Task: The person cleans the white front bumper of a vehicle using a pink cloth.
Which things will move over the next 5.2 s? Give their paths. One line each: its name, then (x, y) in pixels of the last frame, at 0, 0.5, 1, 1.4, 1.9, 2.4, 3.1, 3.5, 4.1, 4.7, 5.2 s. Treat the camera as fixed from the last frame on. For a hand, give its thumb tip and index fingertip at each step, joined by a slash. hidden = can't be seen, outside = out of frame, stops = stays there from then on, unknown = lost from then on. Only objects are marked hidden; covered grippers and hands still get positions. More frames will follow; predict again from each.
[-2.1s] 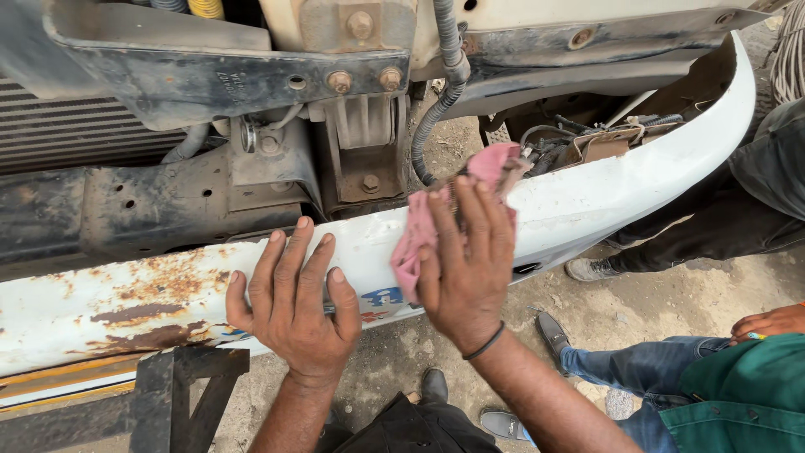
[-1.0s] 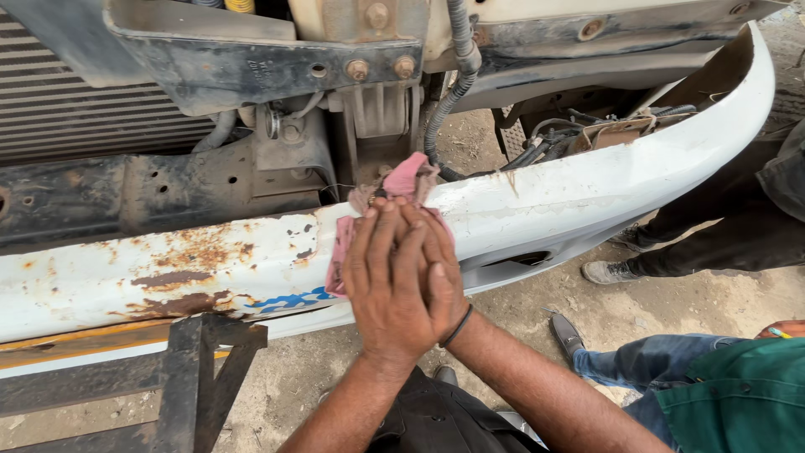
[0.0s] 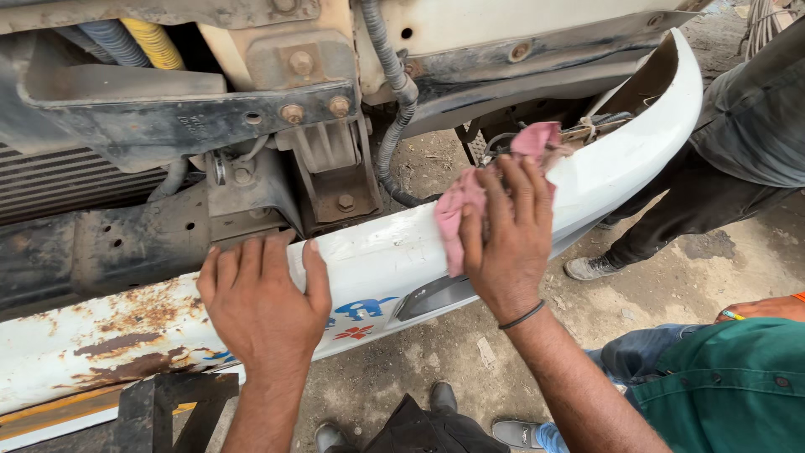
pink cloth: (497, 186) (357, 226) (495, 202) (627, 147) (460, 209) (480, 207) (512, 201) (286, 252) (404, 223) (520, 180) (667, 239)
left hand: (306, 245)/(283, 237) (298, 245)/(280, 236) (307, 253)/(288, 240) (307, 273)/(293, 242) (312, 283)/(302, 251) (259, 293)/(239, 256) (252, 306)/(226, 283) (238, 331)/(219, 285) (362, 285)/(334, 248) (392, 255)/(362, 221) (378, 242)/(344, 212)
right hand: (470, 202)/(486, 169) (337, 269)/(331, 224) (484, 226)/(479, 194) (617, 152)/(618, 125) (443, 230)/(446, 191) (466, 224)/(466, 198) (496, 216)/(502, 178) (273, 308)/(264, 261) (375, 288)/(380, 235) (539, 165)/(557, 139) (645, 158)/(641, 133)

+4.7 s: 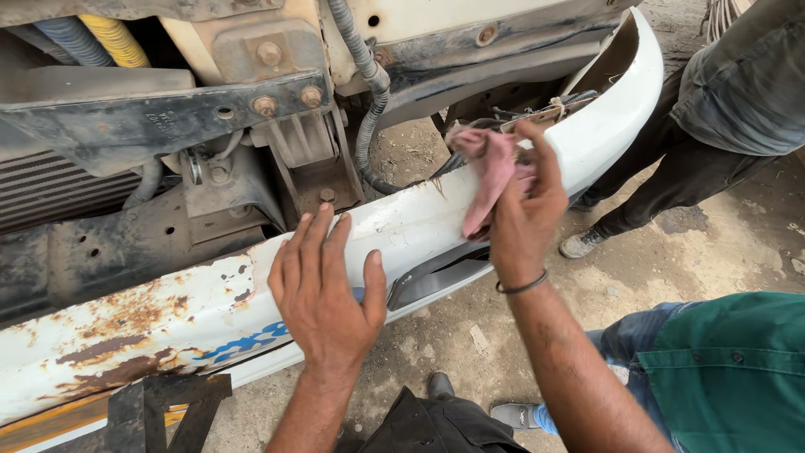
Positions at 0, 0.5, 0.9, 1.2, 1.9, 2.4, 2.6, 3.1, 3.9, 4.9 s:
pink cloth: (493, 170) (631, 215) (454, 204) (502, 387) (599, 419) hidden hidden hidden (502, 174) (539, 256)
left hand: (372, 253)/(340, 221) (358, 241)/(322, 213) (360, 245)/(326, 217) (363, 243)/(327, 215) (361, 242)/(327, 213) (362, 241)/(330, 215) (363, 243)/(330, 216) (359, 242)/(326, 215) (357, 244)/(323, 218) (410, 410)/(414, 156)
right hand: (510, 154)/(525, 128) (605, 140)/(599, 116) (465, 202)/(454, 187) (492, 350)/(485, 336) (626, 394)/(626, 381) (590, 391)/(589, 381) (570, 396)/(567, 390) (512, 420)/(511, 416) (478, 193)/(479, 163) (417, 227)/(400, 176)

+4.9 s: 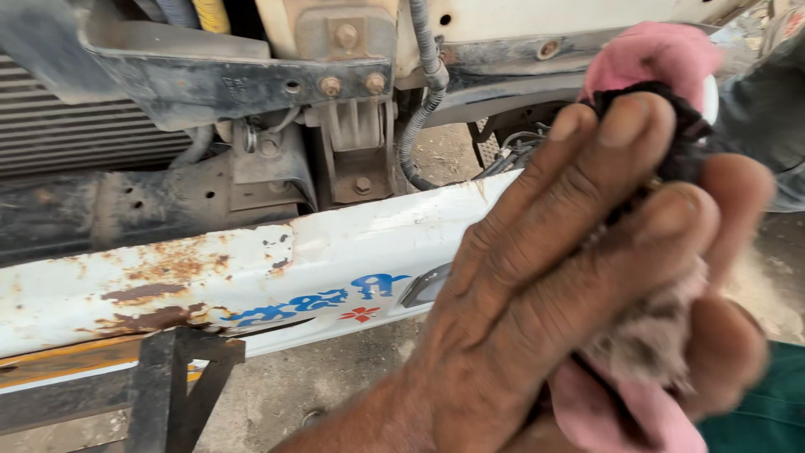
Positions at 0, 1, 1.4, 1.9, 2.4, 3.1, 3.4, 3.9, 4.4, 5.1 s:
pink cloth: (648, 239) (311, 237) (428, 227) (658, 152) (674, 144) (494, 226) (657, 163) (639, 218) (463, 302) (508, 317)
left hand: (548, 337)/(552, 128) (269, 270)/(254, 245) (396, 258)/(370, 220) (388, 255)/(373, 226) (389, 259)/(376, 229) (394, 261)/(378, 232) (393, 259)/(373, 232) (396, 263)/(378, 236) (399, 264)/(381, 234) (390, 265)/(375, 232)
right hand: (505, 209)/(492, 160) (287, 299)/(268, 262) (406, 254)/(397, 228) (666, 140)/(665, 114) (671, 131)/(706, 115) (470, 253)/(474, 216) (640, 178)/(656, 145) (646, 209)/(682, 189) (465, 306)/(471, 287) (542, 306)/(531, 285)

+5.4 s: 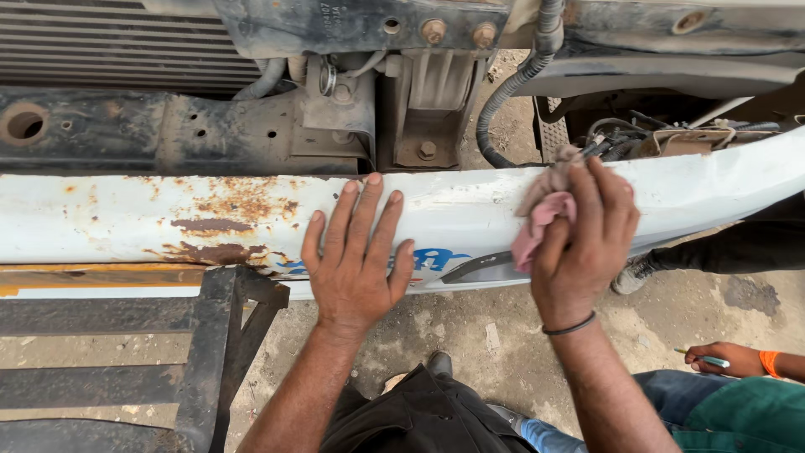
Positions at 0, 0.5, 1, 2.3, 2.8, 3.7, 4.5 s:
pink cloth: (557, 208) (298, 195) (435, 206) (627, 197) (594, 183) (751, 137) (615, 192)
left hand: (406, 236)/(393, 196) (300, 308)/(273, 234) (368, 223)/(350, 173) (420, 200)/(404, 168) (416, 193)/(399, 164) (451, 191)/(433, 158) (449, 192)/(431, 161)
right hand: (569, 203)/(578, 166) (257, 211)/(234, 142) (405, 210)/(403, 160) (614, 199)/(618, 166) (579, 174)/(589, 148) (745, 117)/(757, 105) (594, 190)/(595, 159)

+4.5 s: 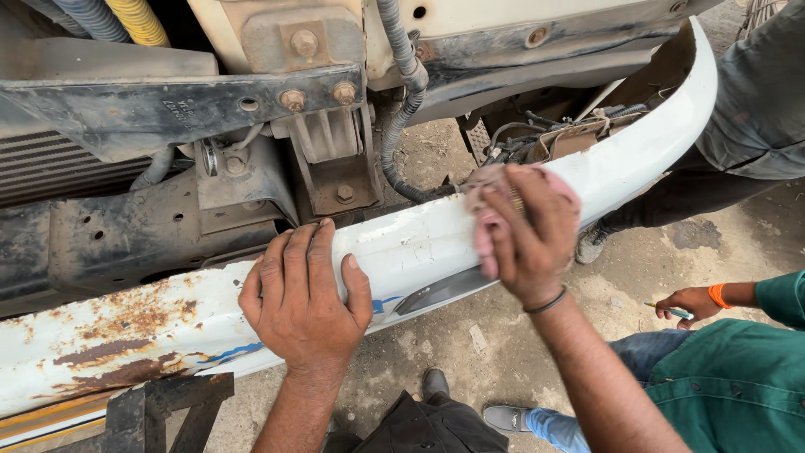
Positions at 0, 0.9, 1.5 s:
pink cloth: (513, 214) (618, 141) (475, 220)
left hand: (346, 254)/(323, 226) (349, 253)/(329, 226) (422, 380)/(435, 325)
right hand: (493, 217)/(489, 185) (621, 139)/(630, 119) (446, 229)/(451, 191)

